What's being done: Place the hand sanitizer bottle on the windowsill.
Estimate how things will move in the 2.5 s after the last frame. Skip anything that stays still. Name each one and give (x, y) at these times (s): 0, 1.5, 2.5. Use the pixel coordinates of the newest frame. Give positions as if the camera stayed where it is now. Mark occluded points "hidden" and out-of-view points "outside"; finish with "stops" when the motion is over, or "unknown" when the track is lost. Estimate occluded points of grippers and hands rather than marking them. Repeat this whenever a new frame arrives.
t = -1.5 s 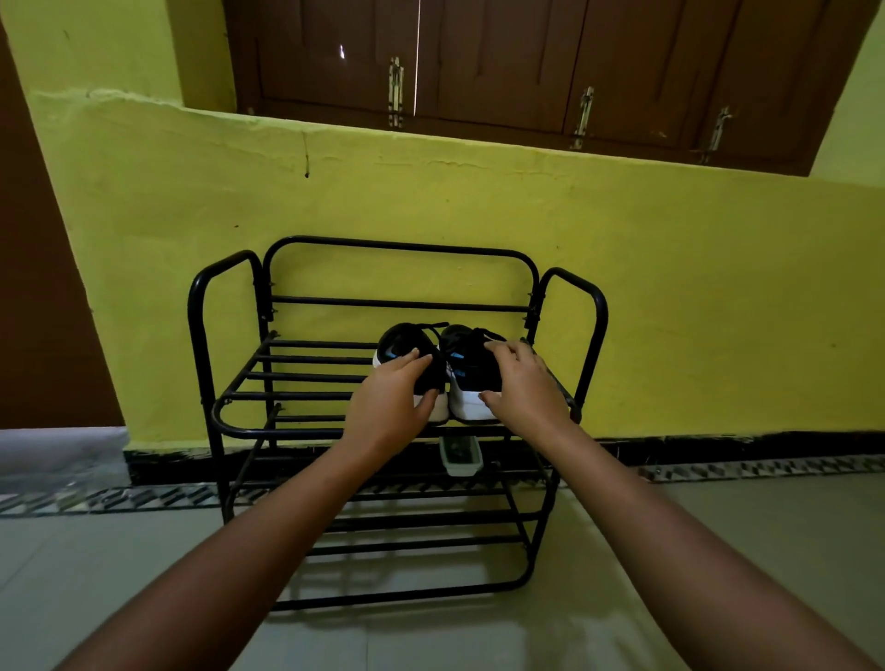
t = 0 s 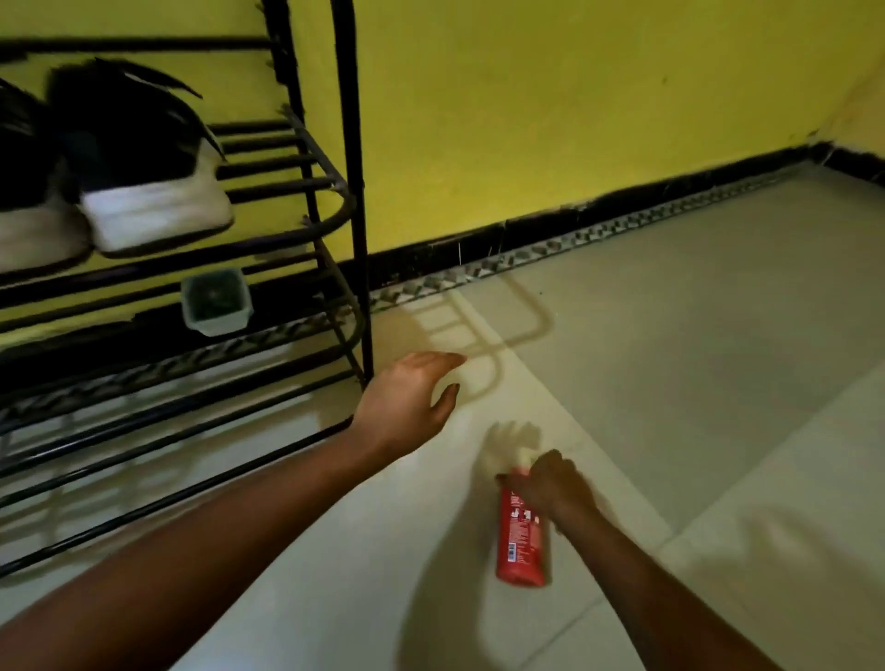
red pump sanitizer bottle: (521, 526) hidden outside

